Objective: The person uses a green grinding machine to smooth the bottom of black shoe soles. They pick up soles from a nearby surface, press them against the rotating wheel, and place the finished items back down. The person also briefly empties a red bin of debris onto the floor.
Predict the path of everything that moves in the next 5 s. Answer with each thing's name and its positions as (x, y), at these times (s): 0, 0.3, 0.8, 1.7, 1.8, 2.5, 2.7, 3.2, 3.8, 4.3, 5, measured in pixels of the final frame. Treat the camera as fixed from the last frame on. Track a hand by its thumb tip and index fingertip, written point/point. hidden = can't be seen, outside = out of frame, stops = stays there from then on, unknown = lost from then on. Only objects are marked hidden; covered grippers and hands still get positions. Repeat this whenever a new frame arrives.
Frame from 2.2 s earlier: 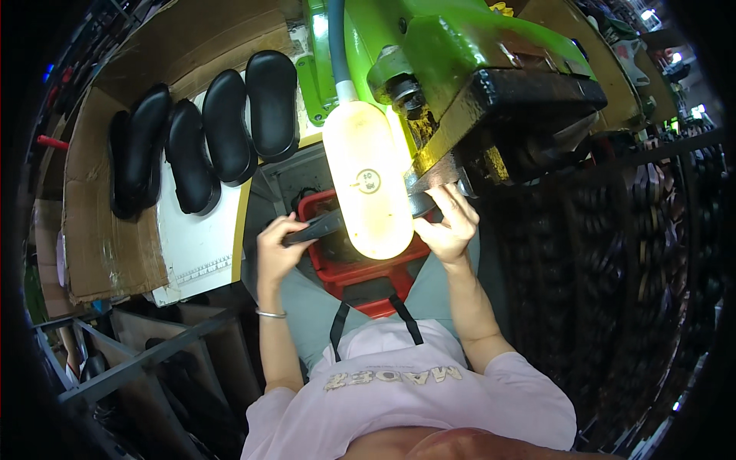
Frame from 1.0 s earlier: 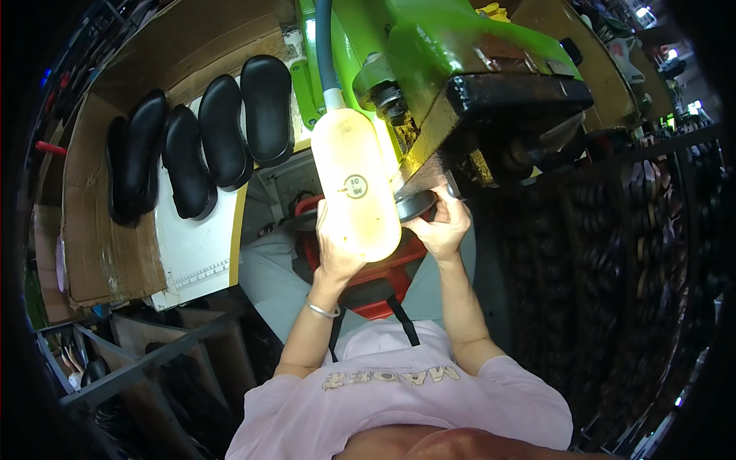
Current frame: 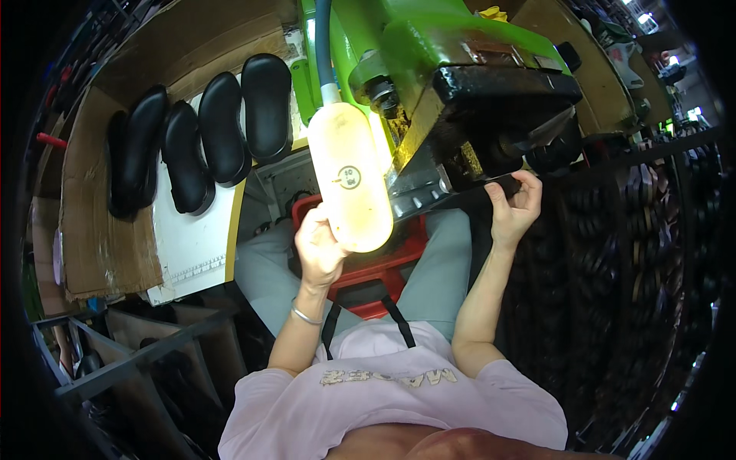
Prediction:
black shoe sole: (428, 207) (345, 237) (429, 236) (331, 244) (364, 245) (411, 202) (354, 230) (228, 192) (258, 101) (264, 100) (264, 100)
black shoe sole: (186, 158) (186, 158) (186, 158) (186, 158) (186, 158) (186, 158) (186, 158) (186, 158) (192, 171) (263, 308) (390, 211)
left hand: (350, 243)/(337, 210) (269, 246)/(293, 247) (355, 219)/(377, 214) (386, 241)/(383, 218) (389, 241)/(378, 218) (370, 220)/(352, 203) (363, 235)/(345, 219) (201, 278)/(183, 268) (245, 236)/(210, 214) (260, 385)/(227, 349) (349, 257)/(308, 234)
right hand: (485, 184)/(511, 174) (426, 210)/(446, 183) (421, 214)/(405, 209) (405, 238)/(424, 189) (409, 230)/(425, 186) (394, 220)/(431, 188) (386, 236)/(421, 200) (314, 233)/(303, 234) (306, 141)/(285, 133) (342, 258)/(331, 201) (437, 198)/(481, 150)

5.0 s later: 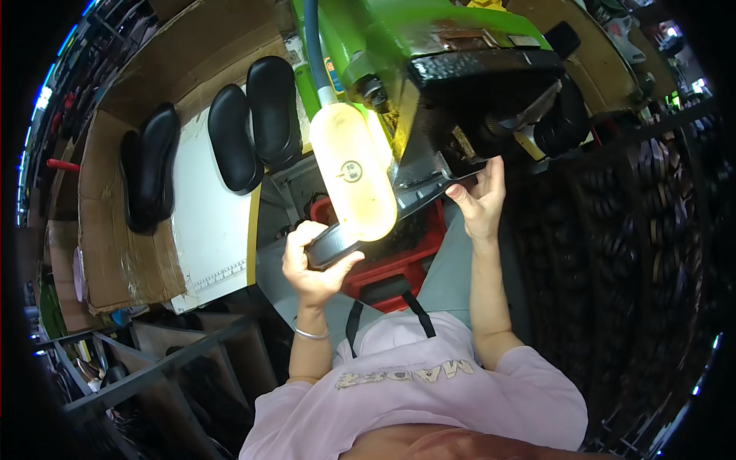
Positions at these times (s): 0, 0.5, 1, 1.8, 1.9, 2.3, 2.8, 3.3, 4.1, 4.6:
black shoe sole: (403, 204) (355, 212) (355, 215) (369, 212) (368, 211) (375, 206) (428, 185) (430, 187) (365, 214) (415, 195)
left hand: (365, 252)/(324, 232) (334, 246)/(296, 227) (323, 249)/(294, 234) (334, 250)/(297, 234) (326, 249)/(293, 233) (354, 225)/(341, 208) (406, 204)/(392, 190) (384, 210)/(364, 192) (329, 237)/(317, 228) (406, 208)/(387, 195)
right hand: (447, 187)/(486, 136) (428, 192)/(469, 142) (408, 200)/(453, 158) (432, 183)/(462, 140) (425, 189)/(460, 143) (391, 204)/(426, 172) (430, 197)/(427, 176) (481, 177)/(504, 156) (399, 211)/(425, 175) (422, 192)/(423, 174)

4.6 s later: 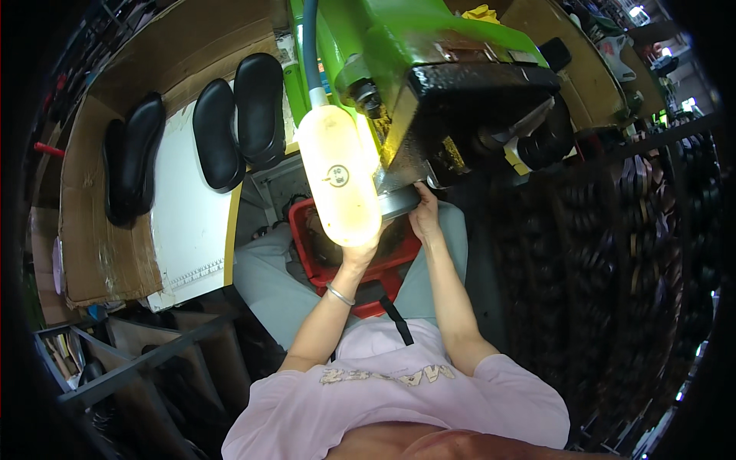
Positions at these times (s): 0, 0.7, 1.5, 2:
black shoe sole: (393, 202) (405, 200) (211, 142) (216, 141)
left hand: (384, 215)/(366, 202) (330, 240)/(303, 213) (223, 197)/(212, 181) (137, 215)/(127, 203)
right hand: (400, 199)/(402, 181) (455, 192)/(489, 169) (390, 220)/(395, 206) (384, 235)/(386, 224)

